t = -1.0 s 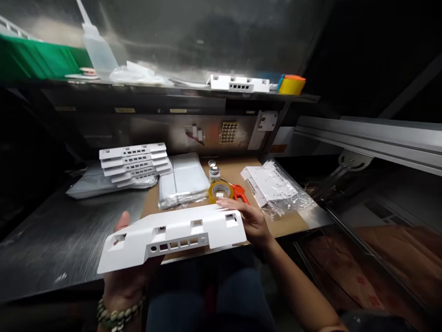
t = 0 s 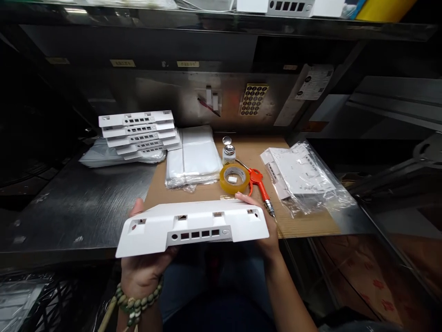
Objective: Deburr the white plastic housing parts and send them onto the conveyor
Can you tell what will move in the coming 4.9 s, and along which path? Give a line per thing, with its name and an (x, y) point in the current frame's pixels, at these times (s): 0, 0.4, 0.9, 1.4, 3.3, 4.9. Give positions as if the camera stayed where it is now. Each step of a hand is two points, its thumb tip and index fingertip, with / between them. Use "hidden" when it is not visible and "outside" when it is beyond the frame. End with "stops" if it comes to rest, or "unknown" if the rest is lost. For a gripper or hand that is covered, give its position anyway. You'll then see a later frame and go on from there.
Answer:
white plastic housing: (192, 226) (202, 222) (195, 222) (168, 222) (178, 220) (178, 218)
small white sponge block: (233, 179) (233, 179) (233, 179) hidden (237, 212) (263, 223)
left hand: (138, 202)/(170, 197) (144, 204)/(176, 199) (139, 210)/(161, 202) (113, 231)/(126, 210) (125, 229)/(132, 216) (119, 230)/(125, 224)
right hand: (242, 218)/(242, 197) (242, 216)/(243, 195) (246, 195)/(246, 178) (230, 175)/(232, 177) (238, 216)/(239, 210) (266, 224)/(260, 218)

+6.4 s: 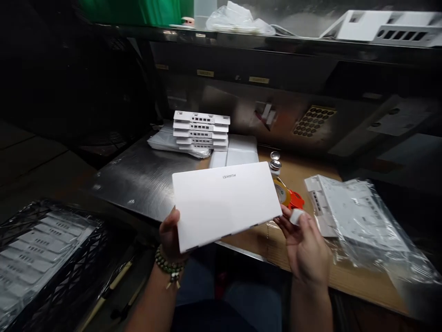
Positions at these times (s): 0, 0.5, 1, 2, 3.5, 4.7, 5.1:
white plastic housing: (225, 205) (231, 218) (238, 223) (248, 216) (224, 200) (228, 205) (230, 203)
small white sponge block: (297, 217) (302, 216) (306, 216) (315, 213) (241, 207) (247, 211) (247, 209)
left hand: (177, 202)/(194, 190) (163, 201)/(193, 194) (208, 208)/(205, 202) (219, 224)/(224, 218) (218, 224)/(228, 217) (218, 226)/(232, 223) (221, 226)/(231, 221)
right hand: (302, 213)/(293, 211) (302, 215)/(289, 210) (313, 218)/(307, 213) (321, 210)/(308, 207) (248, 206)/(244, 205) (255, 210)/(252, 210) (254, 211)/(250, 210)

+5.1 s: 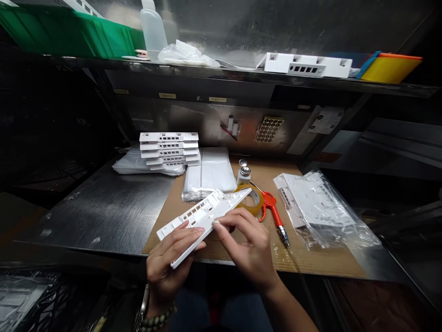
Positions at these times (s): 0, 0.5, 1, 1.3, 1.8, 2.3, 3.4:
white plastic housing: (202, 219) (218, 217) (222, 213) (221, 213) (209, 214) (206, 211) (184, 232)
small white sponge block: (216, 222) (274, 194) (292, 210) (285, 219) (244, 235) (190, 255) (260, 199)
left hand: (197, 244)/(202, 237) (194, 234)/(194, 228) (165, 207)/(193, 197) (184, 208)/(200, 197) (195, 208)/(181, 186) (188, 211)/(173, 190) (154, 237)/(148, 213)
right hand: (223, 223)/(219, 222) (279, 188)/(270, 192) (296, 203)/(285, 204) (286, 214)/(280, 211) (202, 261)/(193, 253) (202, 256)/(196, 251) (263, 201)/(260, 197)

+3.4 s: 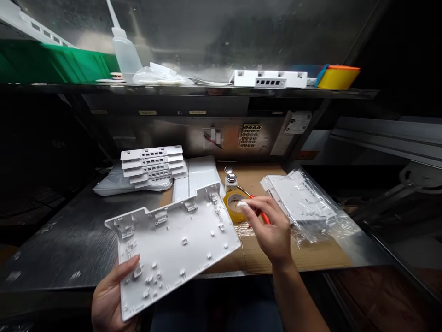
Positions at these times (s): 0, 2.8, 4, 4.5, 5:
white plastic housing: (174, 249) outside outside (150, 325) (239, 245)
orange air blow gun: (263, 214) (232, 288) outside (262, 211) (273, 211)
left hand: (140, 260)/(133, 235) outside outside unknown
right hand: (245, 207)/(242, 203) (240, 291)/(220, 302) outside (261, 208)/(269, 203) (272, 234)/(259, 229)

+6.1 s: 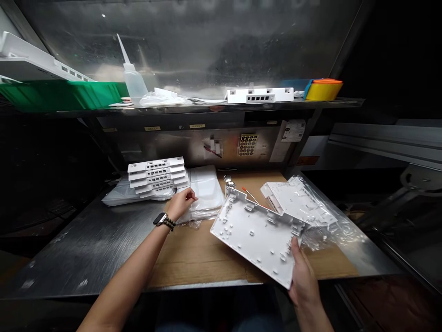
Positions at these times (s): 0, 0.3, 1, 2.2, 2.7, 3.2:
white plastic housing: (257, 235) (234, 215) (237, 210) (232, 236) (240, 237) hidden
clear plastic bag: (202, 192) (198, 193) (199, 200) (249, 242) (253, 244) hidden
left hand: (199, 196)/(195, 197) (203, 196)/(199, 196) (202, 188)/(214, 176) (308, 331)/(336, 301) (247, 309)/(247, 302) (219, 262)/(223, 253)
right hand: (291, 237)/(282, 231) (250, 234)/(248, 224) (248, 233)/(247, 226) (266, 233)/(253, 228) (280, 243)/(267, 231) unknown

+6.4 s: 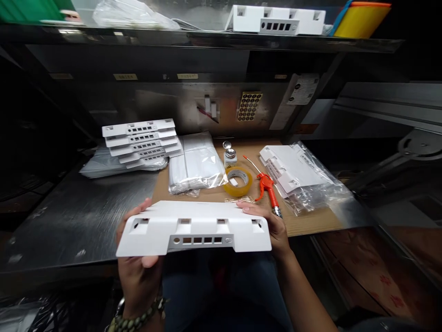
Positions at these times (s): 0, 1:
right hand: (249, 225)/(244, 212) (232, 179)/(234, 178)

